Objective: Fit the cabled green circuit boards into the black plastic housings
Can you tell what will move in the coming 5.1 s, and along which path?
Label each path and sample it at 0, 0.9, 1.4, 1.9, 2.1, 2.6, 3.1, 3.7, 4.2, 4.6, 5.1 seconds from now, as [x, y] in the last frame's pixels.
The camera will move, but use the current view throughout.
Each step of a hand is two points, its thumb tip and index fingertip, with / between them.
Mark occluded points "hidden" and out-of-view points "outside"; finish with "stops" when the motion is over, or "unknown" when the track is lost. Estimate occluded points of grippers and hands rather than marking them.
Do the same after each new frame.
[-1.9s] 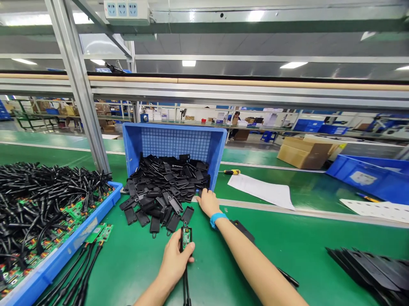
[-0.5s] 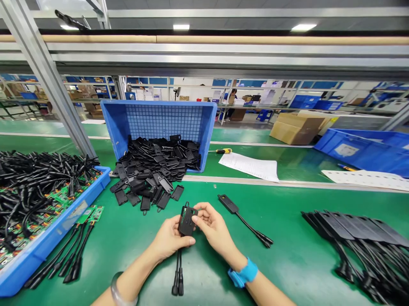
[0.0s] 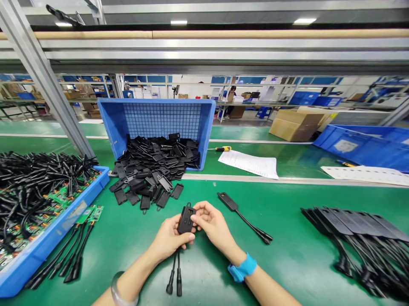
green circuit board with black cables: [185, 222] [185, 214] [220, 203] [227, 202] stops
black plastic housing base: [185, 221] [185, 213] [220, 203] [227, 202] stops
black plastic housing lid: [187, 219] [185, 211] [220, 201] [227, 201] stops
green circuit board with black cables: [96, 213] [96, 213] [96, 213] [96, 213] [91, 217] [166, 200] [189, 198] [181, 213] [181, 213] [179, 217] [178, 217]
black plastic housing base: hidden hidden hidden hidden hidden hidden [154, 182] [178, 212] [180, 213] [178, 215] [176, 216]
left hand: [198, 236]/[194, 223] [198, 236]/[191, 208] [195, 236]/[188, 208] [168, 226]/[174, 211] [109, 227]/[117, 220] [142, 220]/[147, 214] [156, 185]/[156, 176] [183, 222]/[181, 205] [185, 219]/[183, 203] [183, 212]/[182, 204] [179, 209]/[175, 205]
right hand: [191, 215]/[194, 211] [188, 216]/[186, 205] [220, 210]/[222, 195] unknown

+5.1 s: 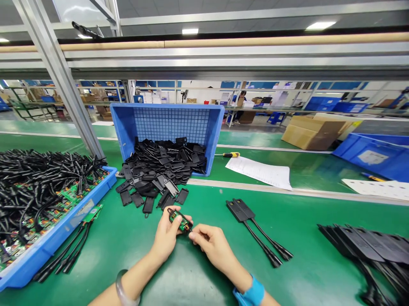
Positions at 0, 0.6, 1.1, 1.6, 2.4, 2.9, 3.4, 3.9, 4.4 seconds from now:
green circuit board with black cables: [181, 223] [180, 222] [187, 230] [188, 232] [182, 221] [181, 220] [178, 215] [186, 221] [190, 224]
black plastic housing base: [180, 221] [179, 221] [187, 231] [187, 234] [178, 223] [177, 221] [175, 218] [185, 223] [191, 225]
black plastic housing lid: hidden hidden hidden hidden hidden [185, 173] [190, 220] [193, 224] [192, 224]
left hand: [183, 215]/[179, 210] [184, 215]/[180, 212] [193, 233]/[195, 235] [192, 237]/[196, 239] [193, 228]/[188, 212] [192, 229]/[188, 212] [190, 223]/[187, 211] [201, 241]/[196, 221] [201, 239]/[198, 226]
right hand: [190, 233]/[194, 245] [188, 230]/[196, 244] [194, 228]/[188, 227] [194, 227]/[191, 232] [212, 184]/[214, 184] [187, 167]/[188, 170] [191, 221]/[191, 215] [199, 215]/[197, 209] [194, 217]/[196, 212]

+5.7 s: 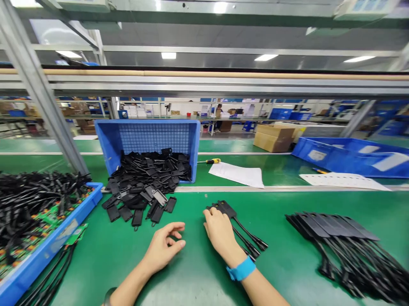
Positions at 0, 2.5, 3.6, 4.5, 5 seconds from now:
green circuit board with black cables: [77, 235] hidden [169, 224] [169, 231] [169, 230]
left hand: [184, 242]/[185, 225] [164, 227]/[162, 215] [165, 221]/[168, 209] [169, 221]/[166, 219] [168, 221]/[165, 220]

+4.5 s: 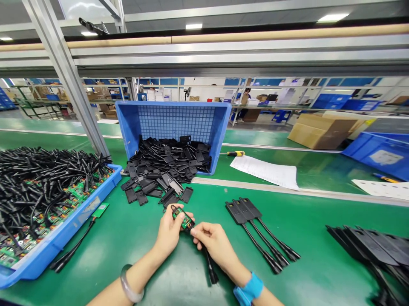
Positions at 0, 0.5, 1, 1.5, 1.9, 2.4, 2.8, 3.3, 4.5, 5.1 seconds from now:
green circuit board with black cables: [184, 219] [184, 219] [189, 226] [190, 229] [188, 227] [187, 221] [185, 215] [190, 219] [198, 214] [226, 216]
black plastic housing base: [183, 218] [183, 217] [188, 226] [188, 229] [187, 228] [187, 222] [185, 216] [189, 219] [197, 213] [226, 216]
black plastic housing lid: hidden hidden hidden hidden hidden hidden [190, 173] [199, 223] [198, 211] [226, 214]
left hand: [187, 211]/[183, 208] [186, 212]/[182, 209] [197, 231]/[196, 233] [193, 235]/[198, 240] [194, 227]/[193, 229] [197, 221]/[193, 218] [196, 224]/[193, 215] [204, 241]/[200, 225] [204, 243]/[195, 206] [111, 219]/[117, 213]
right hand: [189, 228]/[193, 239] [189, 225]/[193, 237] [197, 226]/[190, 224] [196, 226]/[193, 230] [201, 218]/[200, 224] [218, 182]/[220, 183] [191, 176]/[188, 173] [202, 207]/[203, 209] [200, 219]/[197, 202] [210, 224]/[205, 214]

